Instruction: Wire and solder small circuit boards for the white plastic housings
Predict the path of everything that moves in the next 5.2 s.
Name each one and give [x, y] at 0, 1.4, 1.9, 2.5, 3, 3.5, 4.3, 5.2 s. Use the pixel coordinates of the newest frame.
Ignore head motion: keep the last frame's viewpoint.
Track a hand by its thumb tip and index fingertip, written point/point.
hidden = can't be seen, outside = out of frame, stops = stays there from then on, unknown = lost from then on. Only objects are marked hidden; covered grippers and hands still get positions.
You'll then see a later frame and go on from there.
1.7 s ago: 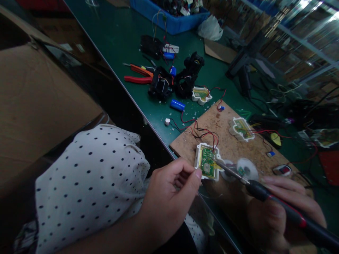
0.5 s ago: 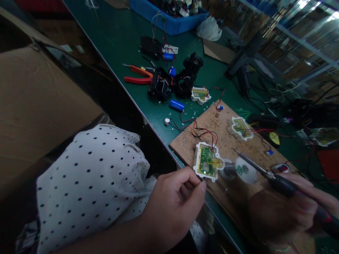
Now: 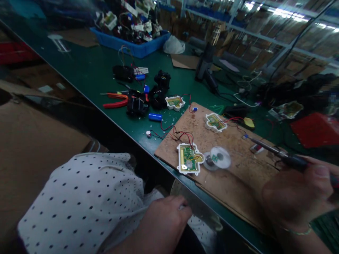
black and red soldering iron: [302, 164] [294, 166] [337, 167] [285, 173] [279, 176] [282, 174] [285, 173] [275, 178]
thin yellow wire: hidden hidden hidden [214, 160] hidden hidden hidden [216, 167]
left hand: [183, 215]/[187, 219] [212, 165]/[210, 168] [211, 166]/[210, 171] [213, 166]/[217, 170] [213, 169]/[217, 170] [212, 170]/[218, 170] [215, 171]/[221, 173] [217, 168]/[221, 170]
right hand: [311, 169]/[306, 167] [295, 163]/[289, 165] outside [284, 168]/[280, 168] [277, 170]/[273, 171] [280, 168]/[280, 169] [283, 166]/[281, 167] [270, 171]/[267, 174]

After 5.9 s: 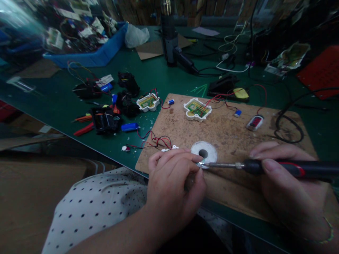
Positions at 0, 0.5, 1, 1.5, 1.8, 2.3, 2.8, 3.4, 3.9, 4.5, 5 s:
black and red soldering iron: [271, 167] [271, 168] [276, 166] [283, 154] [275, 152] [236, 149] [236, 150] stops
thin yellow wire: [197, 171] [196, 171] [196, 171] hidden hidden hidden hidden hidden [191, 180] hidden hidden
left hand: [198, 170]/[201, 175] [198, 170]/[201, 175] [198, 170]/[200, 175] [197, 170]/[199, 176] [198, 171]/[200, 176] [196, 172]/[200, 178] [157, 174]/[143, 144] [168, 169]/[170, 163] [179, 169]/[180, 167] [194, 170]/[197, 172] [197, 172]/[201, 175]
right hand: [260, 161]/[259, 164] [259, 161]/[259, 163] [270, 158]/[270, 162] [288, 150]/[277, 147] [240, 154]/[255, 128] [203, 162]/[220, 120] [204, 163]/[222, 121] [203, 163]/[219, 122] stops

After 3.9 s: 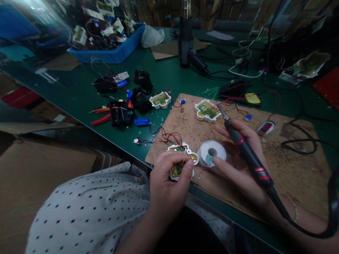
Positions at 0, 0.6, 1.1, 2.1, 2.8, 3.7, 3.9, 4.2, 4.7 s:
black and red soldering iron: [246, 150] [246, 150] [246, 152] [290, 139] [279, 151] [272, 152] [272, 153] [272, 153] [272, 148]
left hand: [189, 164]/[191, 162] [204, 166]/[207, 168] [206, 169]/[210, 172] stops
right hand: [214, 160]/[232, 124] [214, 159]/[232, 124] [213, 158]/[232, 125] [307, 123]/[277, 135] [277, 140]/[268, 149] [269, 143]/[263, 151] [268, 143]/[263, 152] [269, 143]/[263, 152] [284, 142]/[262, 142]

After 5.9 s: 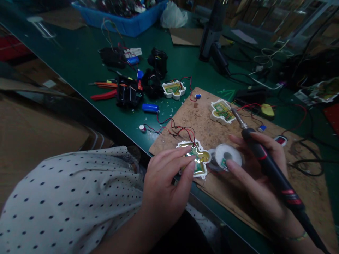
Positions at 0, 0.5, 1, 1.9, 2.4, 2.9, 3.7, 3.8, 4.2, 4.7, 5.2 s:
black and red soldering iron: [265, 161] [261, 157] [260, 157] [259, 158] [261, 161] [263, 161] [261, 160] [260, 160] [257, 156] [261, 160] [267, 165]
left hand: [191, 165]/[199, 160] [185, 162]/[188, 169] [207, 190]/[214, 184] [206, 195]/[212, 190] [195, 169]/[197, 169] [206, 168]/[212, 167] [186, 157]/[188, 149] [189, 155]/[192, 148] [196, 156]/[201, 153] [213, 172]/[219, 168] [217, 168]/[222, 170]

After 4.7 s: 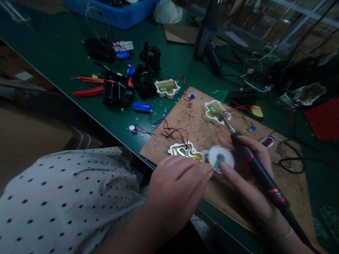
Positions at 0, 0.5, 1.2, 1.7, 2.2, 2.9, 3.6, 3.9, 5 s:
black and red soldering iron: [252, 162] [258, 167] [271, 169] [305, 161] [299, 166] [290, 174] [287, 173] [298, 173] [265, 168]
left hand: [206, 175]/[212, 171] [210, 171]/[215, 173] [213, 173]/[219, 175] [215, 174]/[220, 178] [215, 175]/[221, 179] [215, 175]/[221, 179] [215, 175]/[220, 178] [214, 175]/[220, 179] [195, 189]/[210, 177]
right hand: [221, 166]/[238, 140] [222, 167]/[239, 141] [237, 164]/[254, 141] outside/[293, 153] unknown

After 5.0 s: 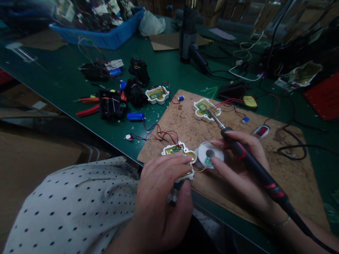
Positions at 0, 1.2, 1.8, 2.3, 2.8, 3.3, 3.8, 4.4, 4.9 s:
black and red soldering iron: [247, 157] [247, 158] [252, 160] [291, 155] [276, 166] [270, 166] [270, 165] [282, 161] [333, 130]
left hand: [185, 186]/[195, 172] [198, 168]/[202, 169] [201, 168]/[206, 172] [200, 170]/[205, 174] [200, 170]/[204, 173] [200, 169]/[204, 172] [200, 170]/[205, 173] [199, 170]/[204, 173] [197, 170]/[204, 174]
right hand: [213, 161]/[227, 135] [214, 162]/[227, 136] [216, 161]/[232, 135] outside/[274, 146] [278, 157]/[268, 164] [269, 155]/[259, 163] [268, 155]/[260, 163] [288, 149]/[276, 158] outside/[312, 127]

